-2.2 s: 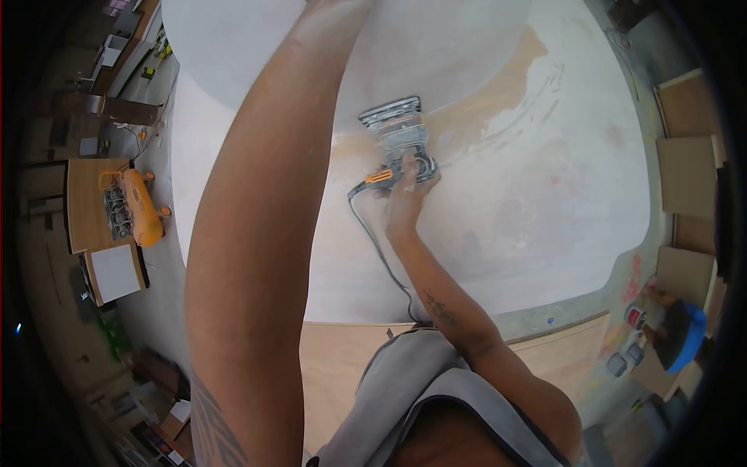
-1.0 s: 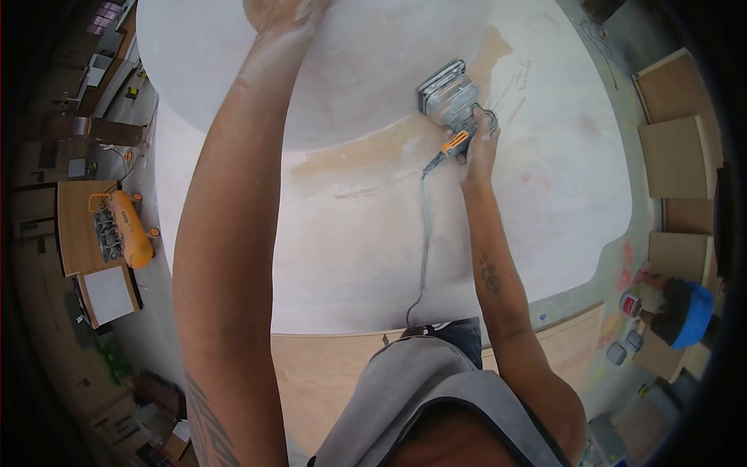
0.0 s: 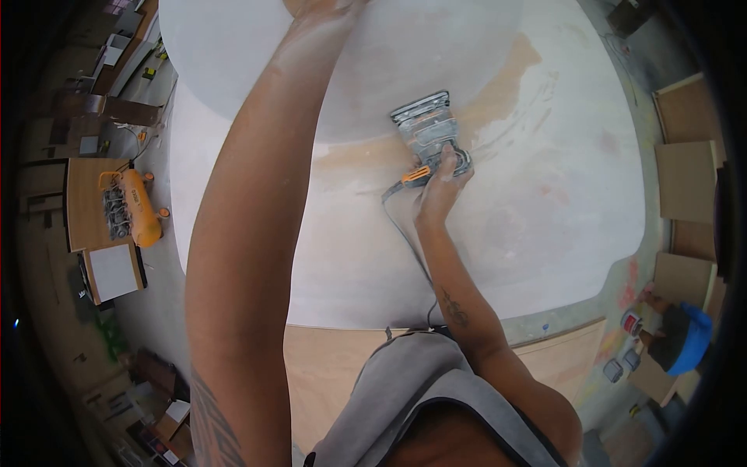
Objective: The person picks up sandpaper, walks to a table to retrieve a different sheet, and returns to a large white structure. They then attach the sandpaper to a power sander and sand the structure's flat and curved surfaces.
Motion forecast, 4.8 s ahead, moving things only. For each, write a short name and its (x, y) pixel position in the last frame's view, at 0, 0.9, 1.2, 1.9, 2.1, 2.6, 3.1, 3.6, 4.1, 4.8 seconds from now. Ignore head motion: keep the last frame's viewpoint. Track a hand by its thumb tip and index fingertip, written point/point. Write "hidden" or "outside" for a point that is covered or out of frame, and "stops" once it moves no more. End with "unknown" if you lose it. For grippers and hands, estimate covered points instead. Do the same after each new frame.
grey and orange power sander: (430, 134) (393, 144) (424, 130) (422, 129) (397, 143) (361, 157) (401, 146) (397, 146) (383, 148) (412, 133)
right hand: (444, 146)/(455, 148) (405, 161)/(420, 161) (446, 146)/(454, 148) (439, 144)/(458, 148) (409, 157)/(433, 163) (352, 172)/(386, 178) (403, 160)/(437, 166) (397, 159)/(434, 168) (377, 163)/(418, 170) (417, 148)/(465, 146)

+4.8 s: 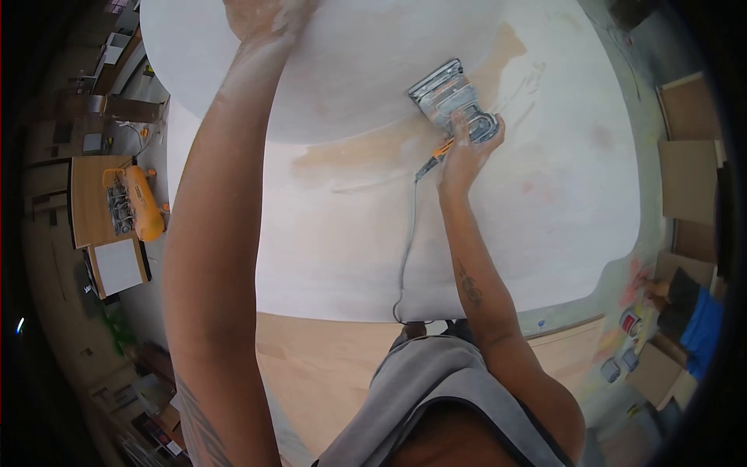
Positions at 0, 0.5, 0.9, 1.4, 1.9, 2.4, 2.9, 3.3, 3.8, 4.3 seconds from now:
grey and orange power sander: (449, 100) (454, 103) (521, 66) (510, 65) (478, 85) (492, 67) (491, 70) (486, 75) (495, 67) (474, 78)
right hand: (456, 113)/(495, 115) (447, 127)/(492, 128) (530, 80)/(558, 90) (520, 78)/(545, 93) (477, 100)/(503, 112) (501, 81)/(528, 91) (498, 86)/(530, 96) (492, 91)/(515, 103) (509, 84)/(534, 90) (480, 98)/(507, 108)

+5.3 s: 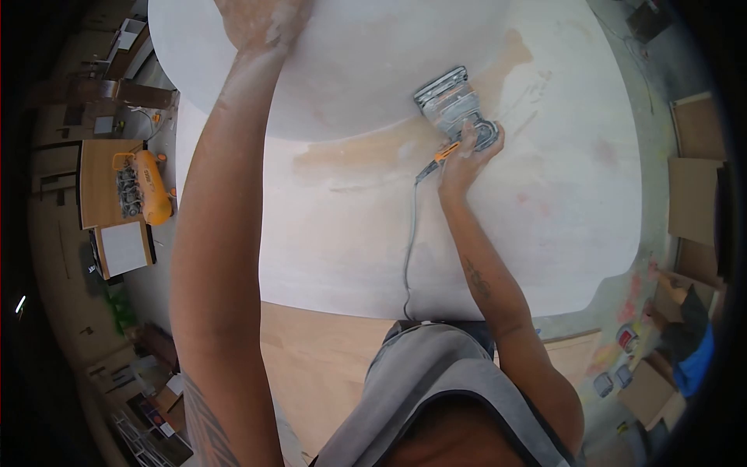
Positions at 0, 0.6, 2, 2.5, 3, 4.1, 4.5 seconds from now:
grey and orange power sander: (453, 107) (457, 110) (443, 121) (444, 118) (443, 117) (488, 87) (489, 86)
left hand: outside outside outside outside (277, 44)/(262, 16) outside unknown
right hand: (469, 124)/(493, 122) (466, 127)/(490, 131) (445, 135)/(468, 142) (454, 132)/(476, 133) (457, 127)/(477, 123) (508, 94)/(522, 97) (513, 91)/(525, 97)

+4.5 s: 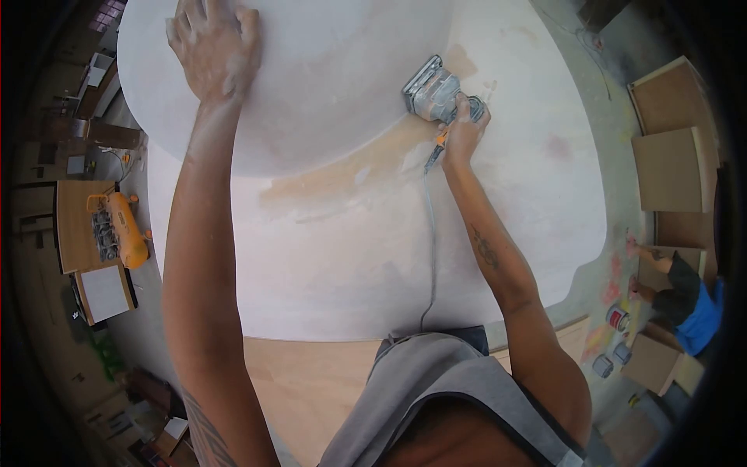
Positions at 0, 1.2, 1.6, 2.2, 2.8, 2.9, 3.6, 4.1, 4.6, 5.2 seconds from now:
grey and orange power sander: (438, 93) (465, 71) (477, 65) (471, 72) (463, 75) (467, 72) (486, 57) (465, 84) (469, 76) (471, 67)
right hand: (460, 95)/(474, 99) (490, 77)/(497, 83) (502, 65)/(508, 70) (494, 77)/(503, 83) (484, 81)/(494, 86) (486, 80)/(497, 85) (506, 59)/(513, 66) (480, 92)/(491, 101) (486, 87)/(494, 93) (489, 71)/(497, 73)

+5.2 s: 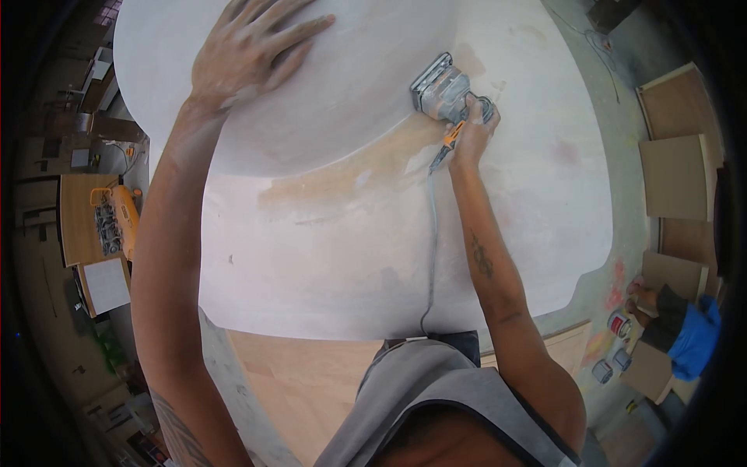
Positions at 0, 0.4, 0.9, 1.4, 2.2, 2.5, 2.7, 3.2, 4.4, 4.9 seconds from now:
grey and orange power sander: (447, 92) (427, 119) (413, 133) (415, 121) (408, 134) (397, 138) (400, 134) (396, 150) (400, 165) (387, 176)
left hand: (296, 47)/(324, 21) (369, 23)/(394, 5) (340, 41)/(358, 20) (269, 96)/(288, 70) (301, 62)/(326, 33) (243, 100)/(264, 67) (228, 126)/(244, 94) (289, 74)/(313, 43) (332, 76)/(349, 52) (375, 73)/(389, 53)
right hand: (469, 98)/(483, 99) (443, 132)/(459, 136) (427, 145)/(445, 146) (434, 128)/(455, 125) (425, 148)/(444, 144) (419, 152)/(437, 144) (425, 145)/(437, 138) (409, 165)/(430, 161) (412, 180)/(431, 177) (394, 193)/(415, 191)

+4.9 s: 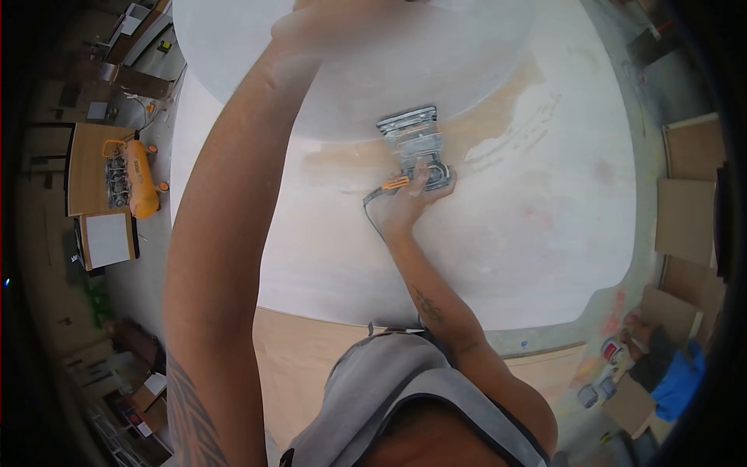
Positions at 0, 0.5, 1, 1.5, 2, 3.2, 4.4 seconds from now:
grey and orange power sander: (416, 144) (417, 141) (431, 124) (406, 121) (344, 87) (427, 30) (267, 142)
left hand: outside (347, 5)/outside (315, 54)/(337, 17) (302, 25)/outside (195, 18)/outside (154, 103)/(138, 79) (201, 112)/(154, 53)
right hand: (422, 164)/(445, 167) (430, 161)/(454, 161) (448, 135)/(482, 125) (409, 144)/(454, 115) (357, 107)/(382, 40) (446, 30)/outside (282, 167)/(278, 139)

